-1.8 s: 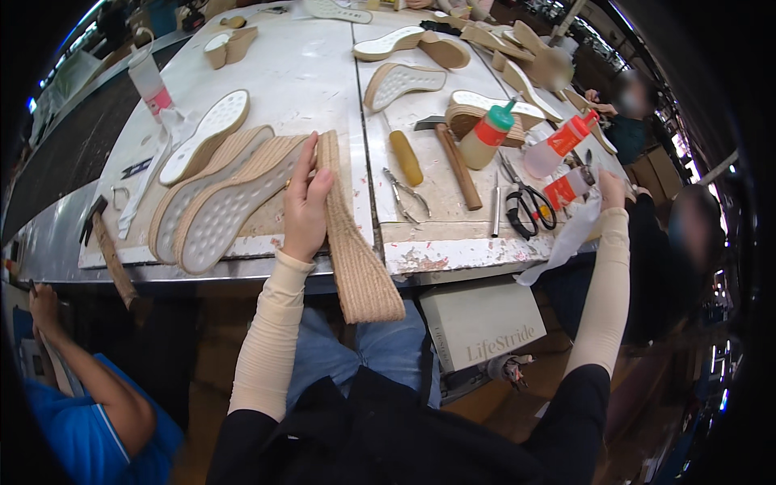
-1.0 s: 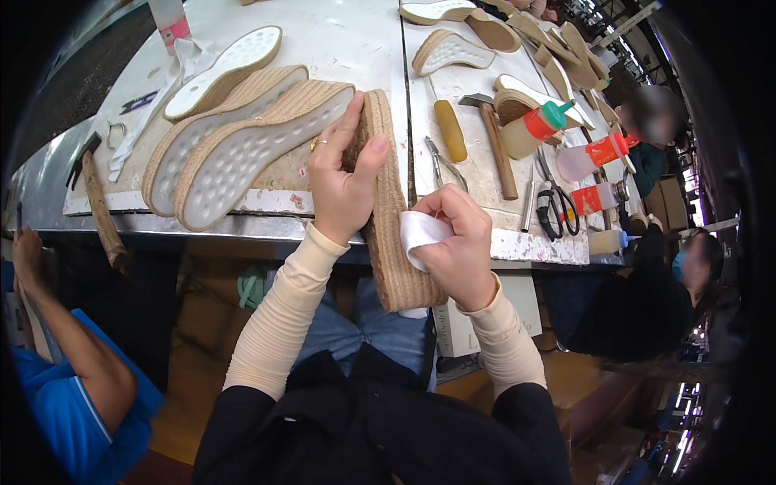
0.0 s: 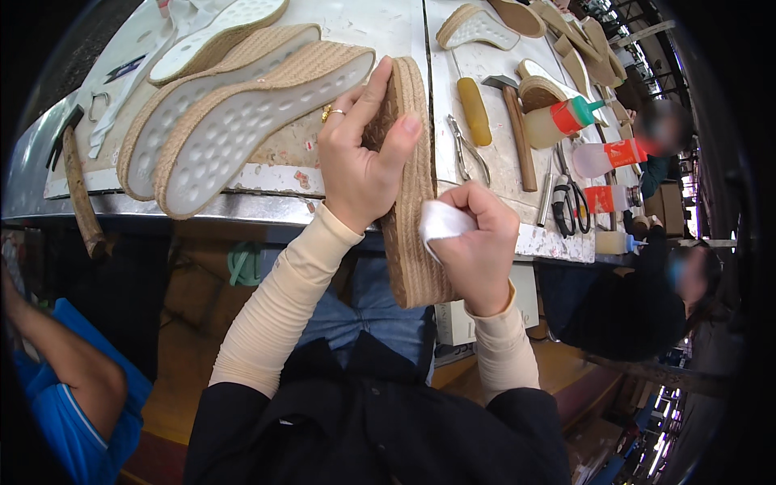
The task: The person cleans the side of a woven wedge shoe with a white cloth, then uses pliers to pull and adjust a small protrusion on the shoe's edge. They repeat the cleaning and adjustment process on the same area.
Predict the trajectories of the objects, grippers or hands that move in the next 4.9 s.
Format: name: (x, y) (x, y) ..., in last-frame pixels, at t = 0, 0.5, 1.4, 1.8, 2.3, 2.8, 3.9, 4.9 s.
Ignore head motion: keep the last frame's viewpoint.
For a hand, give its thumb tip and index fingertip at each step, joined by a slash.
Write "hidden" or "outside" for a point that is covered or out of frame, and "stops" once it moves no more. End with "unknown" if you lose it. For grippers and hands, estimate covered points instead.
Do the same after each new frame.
white cloth: (443, 222) (446, 222) (442, 211) (444, 222) (438, 204) (446, 214) (438, 209) (444, 219)
right hand: (428, 220)/(443, 212) (428, 220)/(445, 213) (431, 207)/(444, 204) stops

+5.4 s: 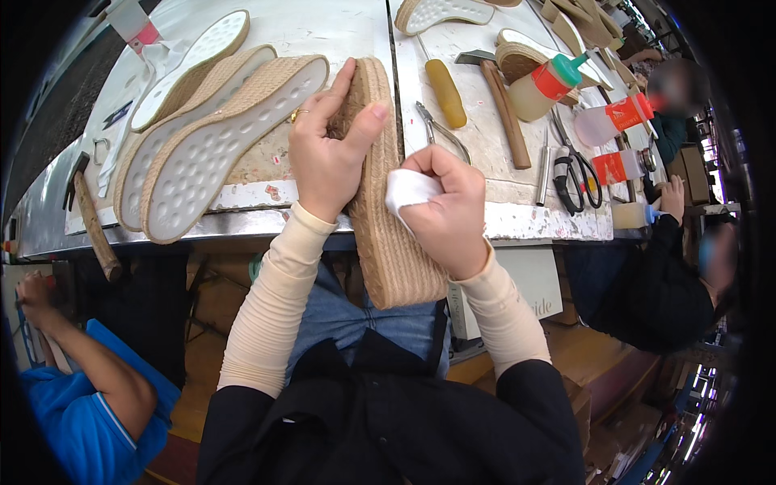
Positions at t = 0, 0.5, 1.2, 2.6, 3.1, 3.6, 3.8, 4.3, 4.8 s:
white cloth: (409, 190) (423, 214) (422, 206) (613, 227) (607, 205) (630, 197) (470, 222) (419, 213) (413, 203)
left hand: (383, 112)/(353, 72) (390, 112)/(356, 70) (398, 113)/(361, 71) (351, 113)/(332, 68) (354, 112)/(335, 69) (369, 113)/(343, 77) (368, 112)/(342, 78) (375, 112)/(351, 76) (378, 117)/(354, 77)
right hand: (399, 198)/(412, 189) (402, 205)/(412, 199) (403, 201)/(414, 191) (651, 169)/(652, 160) (638, 151)/(633, 150) (664, 160)/(668, 149) (449, 210)/(451, 175) (396, 203)/(399, 185) (398, 200)/(403, 189)

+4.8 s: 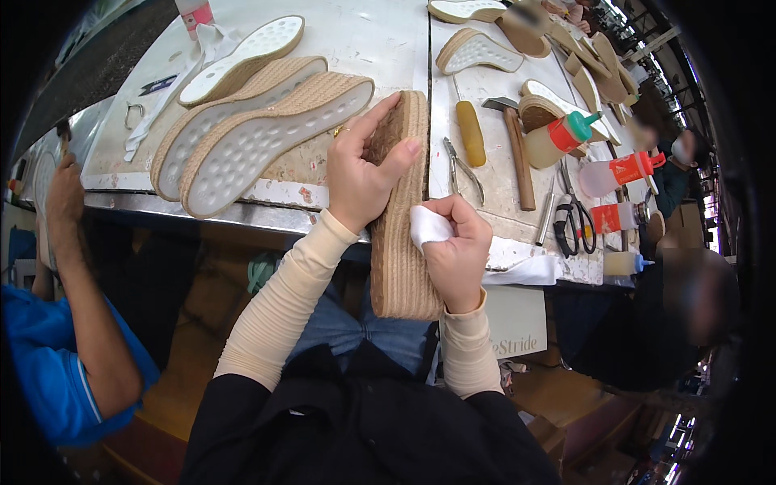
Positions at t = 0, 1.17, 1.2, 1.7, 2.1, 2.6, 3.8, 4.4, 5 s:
white cloth: (429, 227) (439, 232) (440, 237) (439, 230) (441, 232) (440, 232) (439, 235) (449, 234) (475, 238)
left hand: (413, 145)/(396, 104) (428, 146)/(402, 108) (429, 148)/(402, 109) (427, 143)/(403, 107) (427, 143)/(402, 105) (427, 145)/(402, 105) (425, 143)/(403, 105) (422, 139)/(400, 103) (418, 132)/(395, 98)
right hand: (417, 222)/(422, 213) (424, 226)/(432, 217) (423, 227)/(431, 219) (425, 230)/(432, 215) (426, 230)/(433, 215) (425, 231)/(434, 222) (424, 228)/(434, 221) (439, 230)/(436, 222) (486, 197)/(472, 196)

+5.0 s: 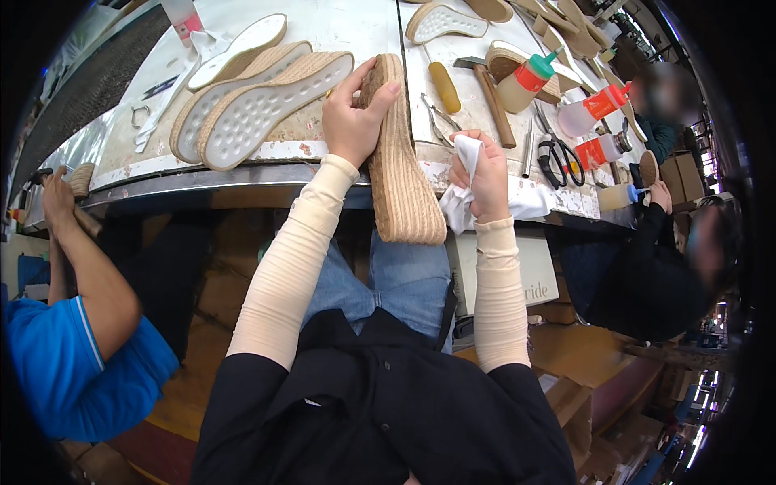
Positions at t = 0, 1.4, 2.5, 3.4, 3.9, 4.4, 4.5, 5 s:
white cloth: (463, 176) (449, 176) (439, 177) (428, 177) (432, 191) (419, 170) (430, 184) (419, 166)
left hand: (395, 87)/(373, 66) (382, 87)/(363, 69) (392, 94)/(373, 57) (410, 111)/(390, 69) (409, 109)/(391, 65) stops
right hand: (466, 136)/(454, 138) (450, 137)/(444, 136) (436, 176)/(434, 162) (417, 182)/(430, 174) (412, 189)/(421, 178) (410, 174)/(424, 165) stops

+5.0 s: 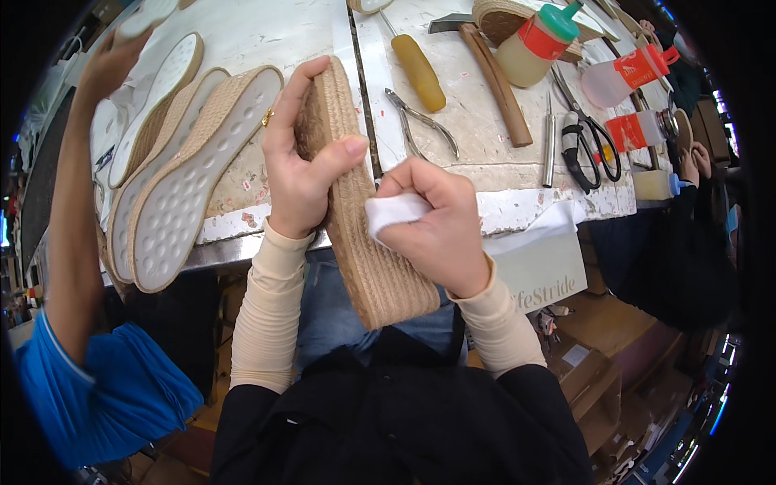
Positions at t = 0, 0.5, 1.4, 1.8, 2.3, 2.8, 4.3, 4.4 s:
white cloth: (393, 213) (411, 230) (393, 207) (390, 205) (408, 226) (393, 208) (413, 243) (412, 242)
right hand: (384, 229)/(399, 211) (386, 231)/(396, 216) (383, 216)/(396, 203) (381, 213)/(397, 201) (385, 225)/(398, 210) (385, 221)/(401, 208) (391, 239)/(401, 224) (390, 240)/(400, 224)

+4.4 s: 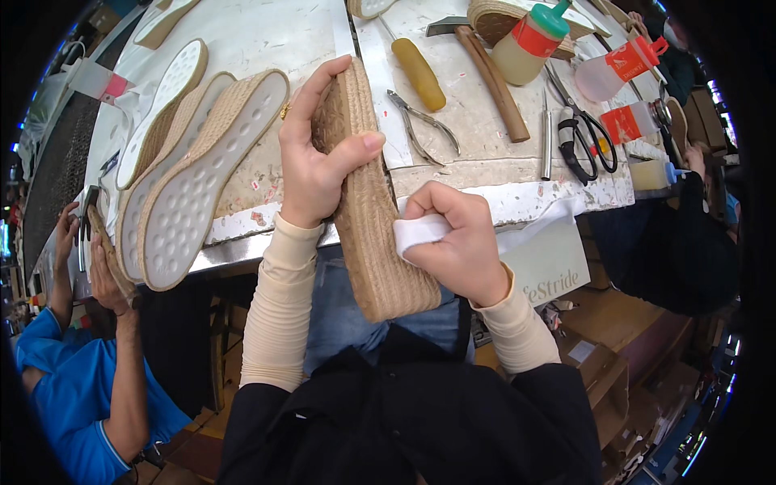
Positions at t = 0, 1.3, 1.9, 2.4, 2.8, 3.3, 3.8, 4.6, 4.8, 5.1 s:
white cloth: (418, 232) (406, 211) (403, 205) (432, 227) (474, 225) (395, 235) (420, 199) (406, 209) (416, 221) (417, 207)
left hand: (375, 135)/(348, 64) (375, 132)/(348, 61) (374, 131)/(345, 62) (375, 132)/(345, 61) (371, 134)/(338, 59) (368, 140)/(335, 58) (369, 138)/(337, 59) (377, 143)/(344, 67) (381, 151)/(345, 71) (389, 148)/(345, 65)
right hand: (397, 231)/(406, 215) (390, 214)/(402, 199) (391, 211)/(403, 200) (424, 239)/(430, 225) (476, 190)/(463, 184) (395, 224)/(394, 206) (410, 196)/(403, 192) (394, 215)/(398, 203) (402, 227)/(404, 205) (399, 214)/(412, 203)

